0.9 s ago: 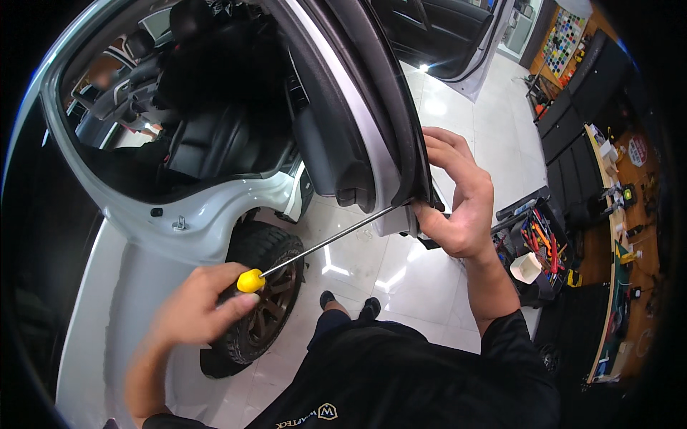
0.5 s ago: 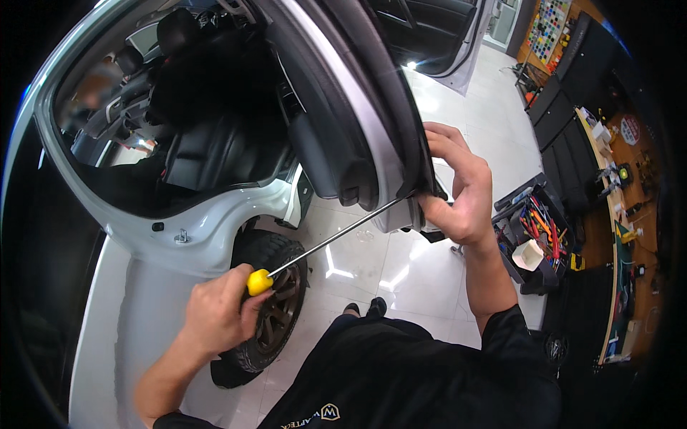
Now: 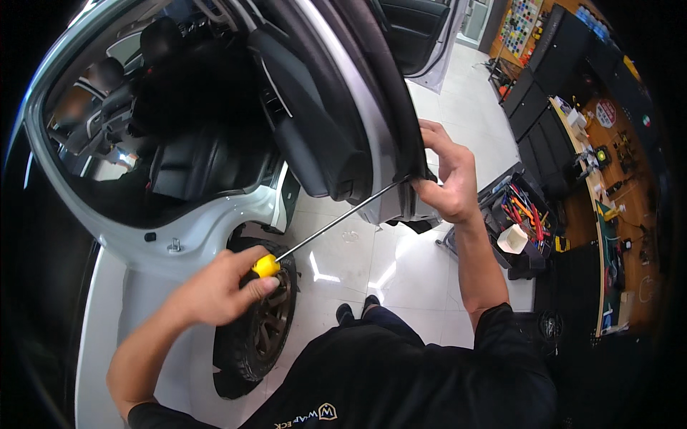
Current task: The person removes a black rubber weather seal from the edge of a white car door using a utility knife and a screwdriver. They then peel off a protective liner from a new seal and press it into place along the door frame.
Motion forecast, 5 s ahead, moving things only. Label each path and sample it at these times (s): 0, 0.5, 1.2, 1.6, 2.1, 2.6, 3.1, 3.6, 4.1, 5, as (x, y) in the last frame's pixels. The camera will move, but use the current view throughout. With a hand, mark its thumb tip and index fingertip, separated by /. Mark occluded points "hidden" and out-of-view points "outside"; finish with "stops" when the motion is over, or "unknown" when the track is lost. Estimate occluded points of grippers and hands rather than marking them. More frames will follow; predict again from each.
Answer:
yellow-handled screwdriver: (313, 236) (310, 256) (434, 263) hidden hidden hidden hidden hidden hidden hidden
white rear car door: (352, 113) (341, 108) (298, 123) (298, 123) (311, 129) (259, 140) (191, 162) (216, 115) stops
left hand: (279, 287)/(266, 276) (282, 307)/(263, 291) (440, 270)/(425, 271) (496, 236)/(489, 239) (449, 232)/(421, 243) (333, 294)/(310, 316) (204, 339)/(215, 370) (322, 203)/(318, 213) (276, 69)/(271, 74) (230, 205)/(231, 221)
right hand: (422, 187)/(400, 136) (431, 177)/(393, 118) (463, 242)/(462, 249) (519, 208)/(515, 213) (500, 175)/(499, 170) (499, 46)/(485, 60) (430, 6)/(412, 22) (390, 134)/(390, 139) (303, 57)/(301, 59) (333, 108)/(338, 110)

